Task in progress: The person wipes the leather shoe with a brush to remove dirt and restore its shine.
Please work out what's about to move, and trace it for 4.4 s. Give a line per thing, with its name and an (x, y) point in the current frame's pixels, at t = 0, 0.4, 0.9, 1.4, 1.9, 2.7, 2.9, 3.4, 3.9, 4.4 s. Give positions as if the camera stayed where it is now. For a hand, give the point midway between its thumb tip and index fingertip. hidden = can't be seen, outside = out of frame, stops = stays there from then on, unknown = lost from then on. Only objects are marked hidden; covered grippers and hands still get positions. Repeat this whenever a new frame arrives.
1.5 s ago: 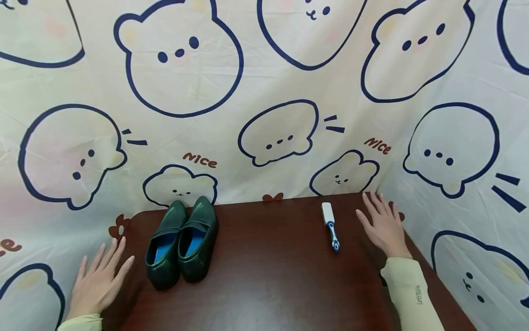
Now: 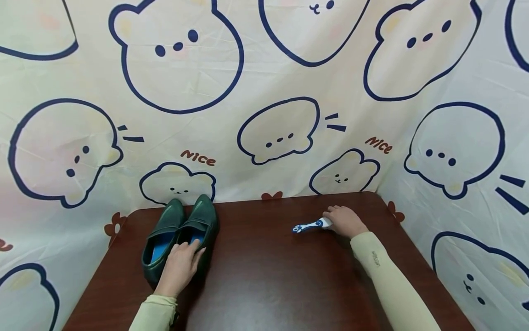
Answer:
green leather loafer: (198, 235) (207, 234) (218, 233) (229, 231) (232, 231) (255, 232) (256, 232) (258, 234) (268, 234) (263, 230)
white and blue shoe brush: (318, 224) (321, 229) (324, 237) (327, 231) (328, 231) (335, 225) (336, 228) (336, 224) stops
left hand: (197, 251) (205, 251) (214, 249) (223, 250) (220, 251) (237, 250) (236, 250) (234, 246) (239, 239) (238, 234)
right hand: (321, 223) (323, 227) (316, 217) (322, 227) (323, 236) (329, 231) (330, 233) (330, 229) stops

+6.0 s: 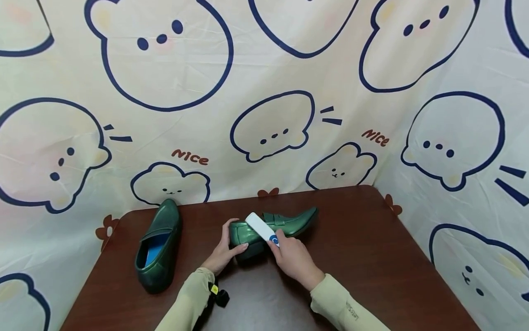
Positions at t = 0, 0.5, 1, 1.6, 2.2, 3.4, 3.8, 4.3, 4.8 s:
white and blue shoe brush: (273, 239) (262, 244) (249, 250) (271, 236) (254, 251) (254, 248) (257, 242) (269, 232) (261, 249)
right hand: (267, 243) (256, 247) (246, 254) (265, 241) (250, 256) (249, 253) (253, 244) (264, 237) (256, 253)

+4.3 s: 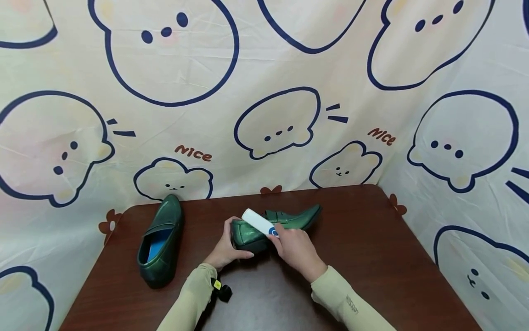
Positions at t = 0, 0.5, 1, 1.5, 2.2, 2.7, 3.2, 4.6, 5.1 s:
white and blue shoe brush: (272, 231) (263, 247) (268, 245) (283, 234) (287, 233) (277, 245) (288, 233) (298, 227) (285, 238)
right hand: (267, 236) (259, 251) (264, 248) (277, 238) (281, 237) (274, 250) (282, 238) (294, 232) (281, 244)

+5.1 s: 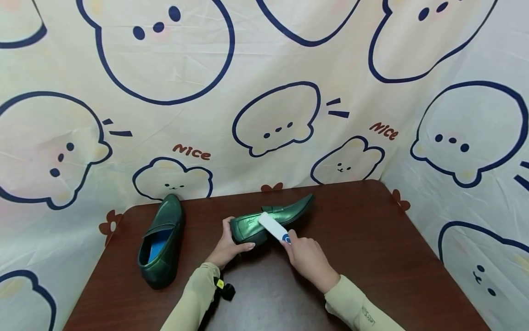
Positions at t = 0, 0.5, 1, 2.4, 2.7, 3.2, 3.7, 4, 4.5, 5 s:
white and blue shoe brush: (286, 237) (313, 221) (288, 234) (303, 224) (312, 219) (307, 218) (317, 213) (319, 210) (309, 220) (322, 211)
right hand: (282, 243) (309, 227) (284, 240) (298, 228) (306, 222) (301, 222) (311, 217) (314, 215) (304, 222) (316, 214)

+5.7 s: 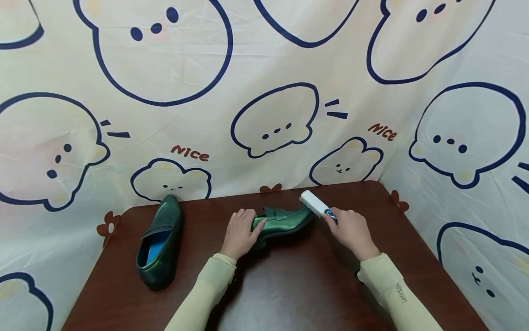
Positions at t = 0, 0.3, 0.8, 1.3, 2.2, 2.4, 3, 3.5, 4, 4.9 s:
white and blue shoe brush: (326, 212) (318, 220) (308, 223) (306, 223) (305, 223) (306, 223) (322, 214) (316, 217) (322, 212) (328, 212)
left hand: (255, 224) (246, 224) (242, 222) stops
right hand: (321, 216) (311, 225) (303, 226) (301, 226) (300, 226) (299, 227) (316, 215) (309, 221) (316, 215) (322, 216)

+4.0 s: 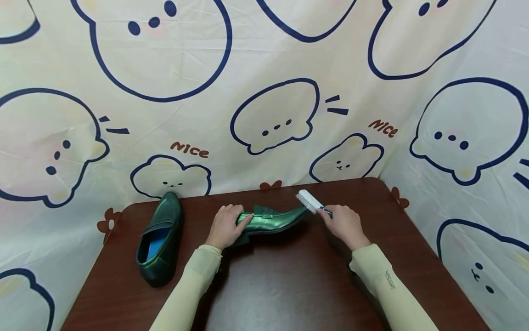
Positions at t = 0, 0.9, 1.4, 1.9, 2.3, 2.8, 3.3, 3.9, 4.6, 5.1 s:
white and blue shoe brush: (322, 209) (328, 209) (317, 216) (328, 210) (318, 211) (300, 229) (315, 226) (302, 227) (330, 214) (315, 227)
left hand: (241, 220) (241, 222) (242, 221) (244, 226) (250, 234) (258, 236) stops
right hand: (316, 212) (322, 213) (311, 219) (321, 214) (311, 215) (295, 237) (309, 232) (299, 233) (324, 220) (311, 231)

